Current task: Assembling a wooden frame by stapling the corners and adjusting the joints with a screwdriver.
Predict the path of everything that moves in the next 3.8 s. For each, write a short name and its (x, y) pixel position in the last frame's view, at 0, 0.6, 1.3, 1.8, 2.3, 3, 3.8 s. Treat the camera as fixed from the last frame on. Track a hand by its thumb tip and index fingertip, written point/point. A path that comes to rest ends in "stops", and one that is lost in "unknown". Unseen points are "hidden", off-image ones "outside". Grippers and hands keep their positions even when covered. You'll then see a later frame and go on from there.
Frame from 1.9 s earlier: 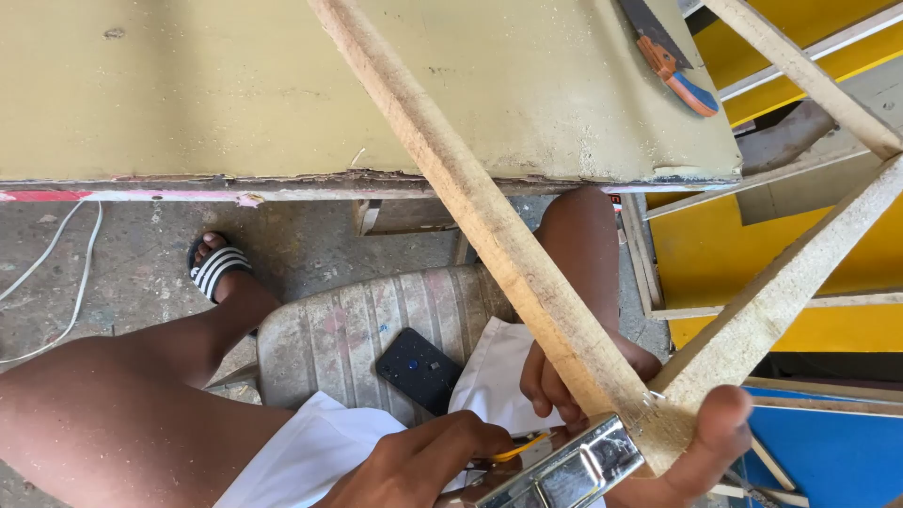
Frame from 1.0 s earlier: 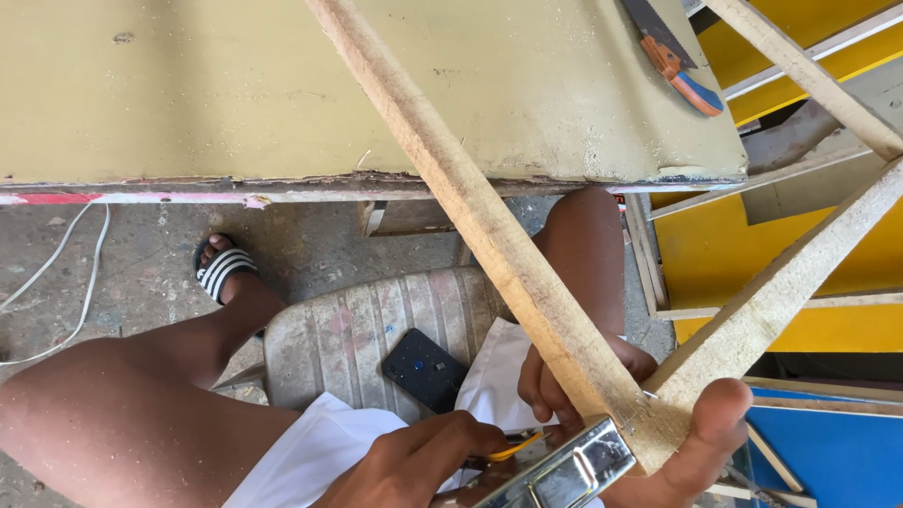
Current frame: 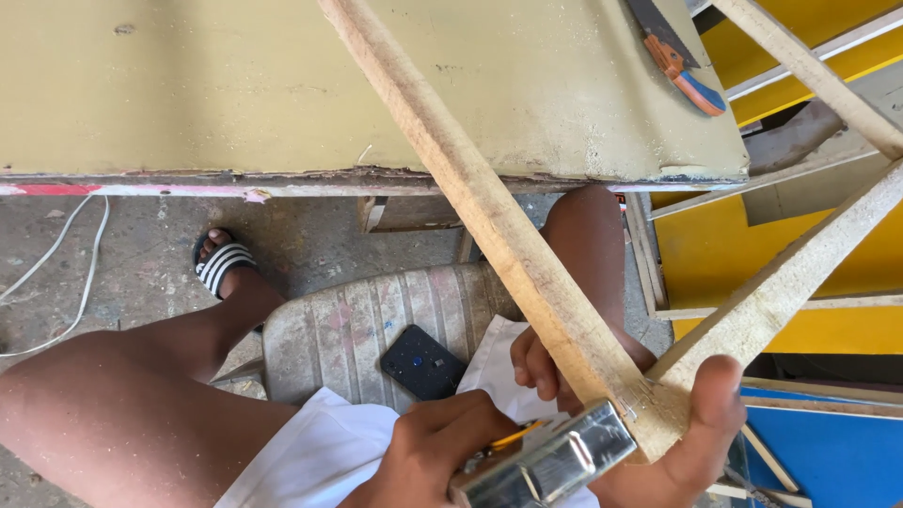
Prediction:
rectangular wooden frame: (786, 278) (758, 282) (772, 283) (790, 278) (794, 276) (789, 279) (752, 287)
chrome and orange staple gun: (536, 461) (518, 469) (538, 469) (550, 470) (558, 473) (556, 463) (550, 475)
left hand: (515, 433)/(498, 461) (493, 458)/(497, 481) (498, 499)/(518, 459) (509, 476)/(516, 470) (500, 507)/(527, 458) (548, 459)/(489, 476) (508, 506)/(530, 460)
right hand: (714, 364)/(566, 391) (709, 369)/(549, 405) (717, 371)/(550, 404) (696, 392)/(701, 371) (693, 419)/(712, 368) (685, 381)/(690, 379) (707, 349)/(576, 402)

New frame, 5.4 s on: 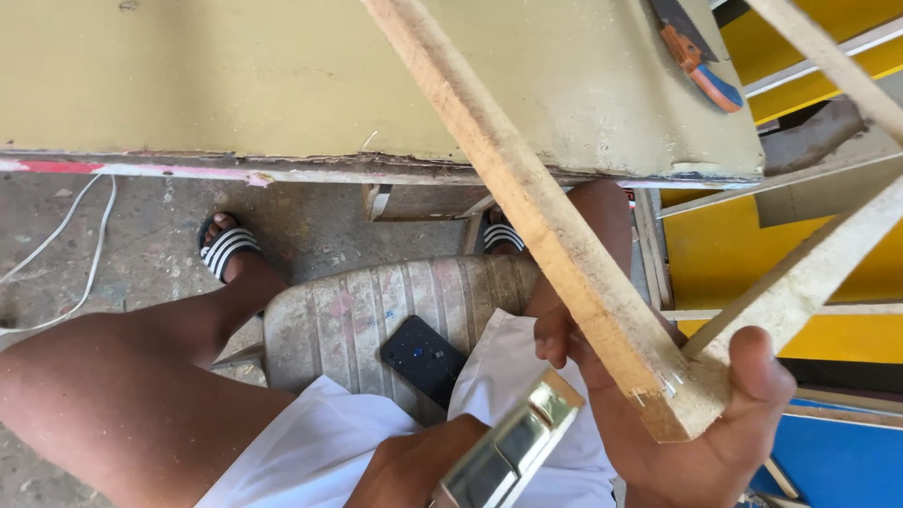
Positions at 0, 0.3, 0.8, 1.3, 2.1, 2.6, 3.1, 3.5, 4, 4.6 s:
rectangular wooden frame: (818, 268) (796, 267) (785, 260) (816, 256) (820, 248) (808, 253) (801, 247) (800, 250) (801, 243) (793, 240)
chrome and orange staple gun: (508, 452) (419, 436) (498, 445) (607, 457) (609, 427) (599, 441) (599, 429) (592, 411) (556, 412) (581, 413)
left hand: (549, 431)/(526, 449) (514, 392)/(502, 404) unknown
right hand: (753, 331)/(562, 337) (755, 317)/(564, 315) (748, 312)/(575, 336) (785, 310)/(605, 347) (753, 313)/(713, 312) (767, 302)/(619, 356) (737, 296)/(605, 323) (739, 317)/(686, 328) (734, 304)/(592, 283) (723, 300)/(573, 312)

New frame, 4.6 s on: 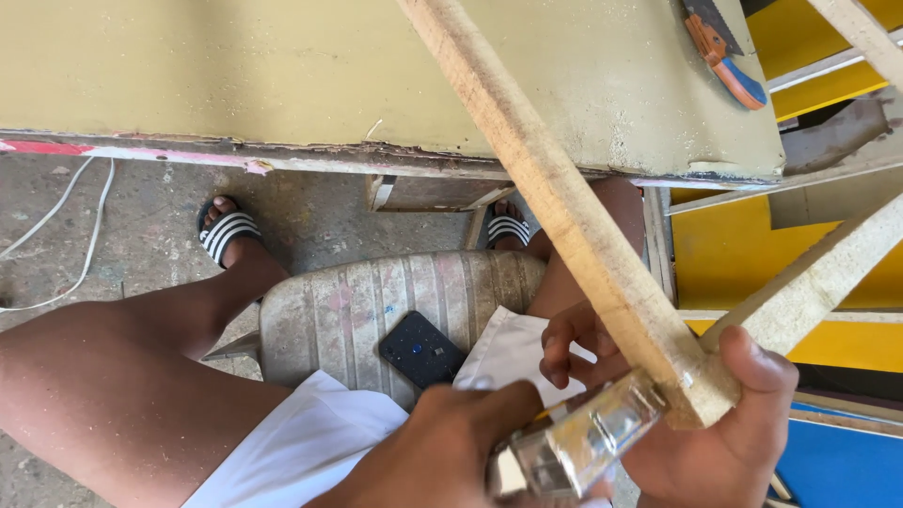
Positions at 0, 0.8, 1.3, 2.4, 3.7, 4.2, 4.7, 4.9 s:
rectangular wooden frame: (825, 268) (839, 251) (835, 253) (837, 234) (625, 272) (552, 279) (536, 273) (538, 279)
chrome and orange staple gun: (578, 440) (609, 445) (606, 434) (509, 394) (256, 388) (435, 336) (588, 292) (610, 288)
left hand: (589, 494)/(546, 462) (533, 466)/(532, 471) (589, 490)/(577, 414) (548, 445)/(512, 451) (289, 359)/(310, 383) unknown
right hand: (742, 330)/(575, 329) (809, 309)/(745, 253) (777, 309)/(615, 323) (813, 309)/(641, 270) (391, 332)/(364, 341) (377, 307)/(341, 329) (618, 293)/(607, 273) (639, 292)/(629, 279)

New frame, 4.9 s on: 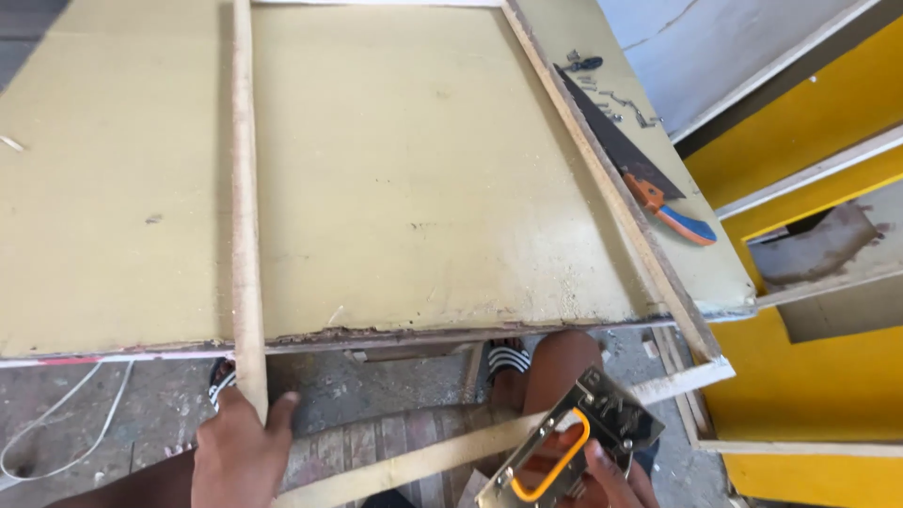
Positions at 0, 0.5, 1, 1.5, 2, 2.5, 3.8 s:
rectangular wooden frame: (501, 436) (473, 441) (476, 439) (469, 445) (420, 457) (365, 465) (376, 430)
chrome and orange staple gun: (567, 449) (542, 388) (460, 215) (475, 219) stops
left hand: (286, 398)/(247, 423) (248, 402)/(227, 411) (245, 391)/(218, 403) (234, 388)/(209, 402) (147, 374)/(131, 388) (113, 376)/(59, 351) (132, 322)/(99, 357)
right hand: (581, 463)/(574, 444) (549, 342)/(548, 319) (476, 198)/(502, 188) (604, 224)/(624, 250) (591, 235)/(621, 265) (590, 240)/(604, 267) (577, 230)/(589, 237)

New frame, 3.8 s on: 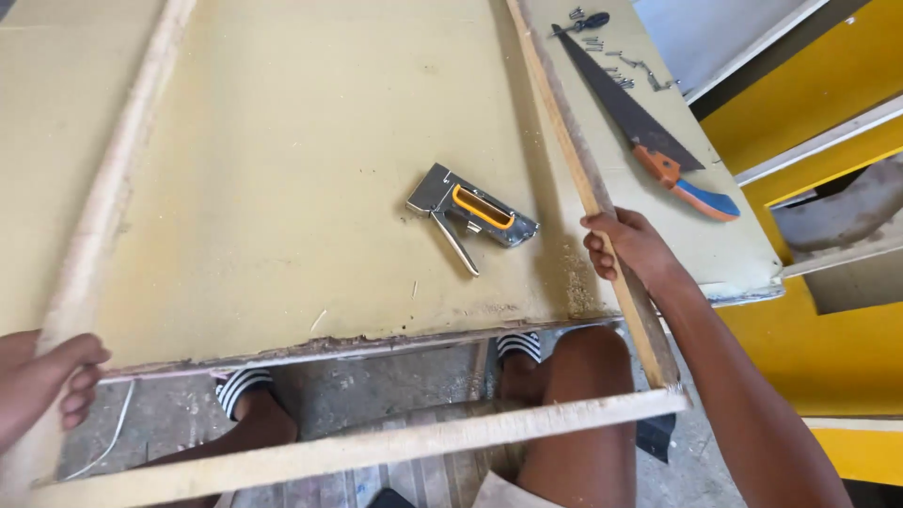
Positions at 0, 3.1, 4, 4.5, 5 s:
rectangular wooden frame: (374, 447) (568, 185) (568, 185) (326, 397) (314, 482)
black-handled screwdriver: (584, 24) (596, 54) (678, 260) outside outside
right hand: (581, 225)/(595, 232) (595, 54)/(590, 50) (699, 301)/(704, 263) outside outside

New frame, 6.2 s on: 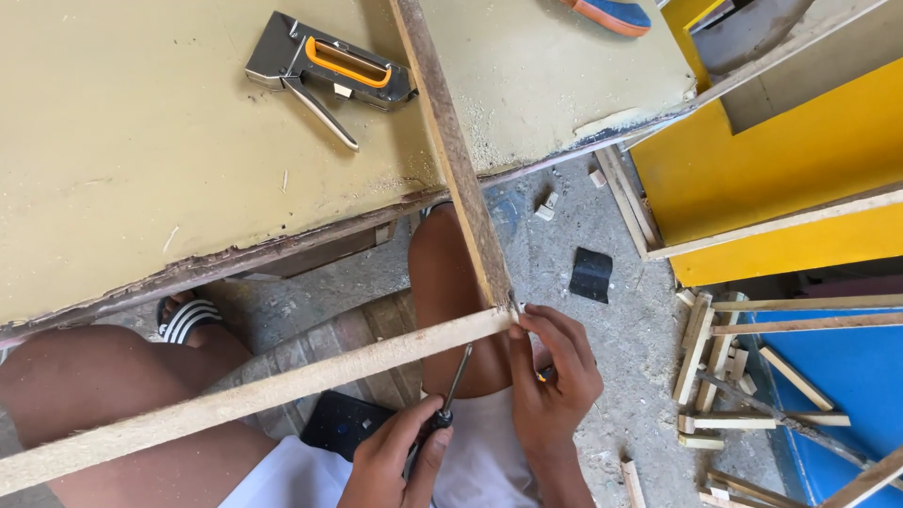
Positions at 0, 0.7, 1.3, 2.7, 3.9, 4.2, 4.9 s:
rectangular wooden frame: (226, 402) (235, 399) (244, 397) (272, 398) stops
black-handled screwdriver: (443, 413) (436, 414) (465, 258) (507, 419) (543, 456) (521, 444) (526, 450)
small metal screw: (515, 305) (532, 306) (520, 300) (555, 417) (489, 338) (496, 338) (503, 345)
left hand: (442, 435)/(440, 400) (454, 425)/(449, 405) (497, 293)/(464, 287) (542, 418)/(555, 404) (487, 350)/(496, 350) (499, 358)/(502, 355) (508, 365)/(509, 360)
right hand: (519, 328)/(521, 319) (551, 327)/(548, 311) (521, 313)/(523, 336) (555, 443)/(548, 427) (545, 499)/(540, 466) (533, 492)/(527, 456) (535, 501)/(527, 460)

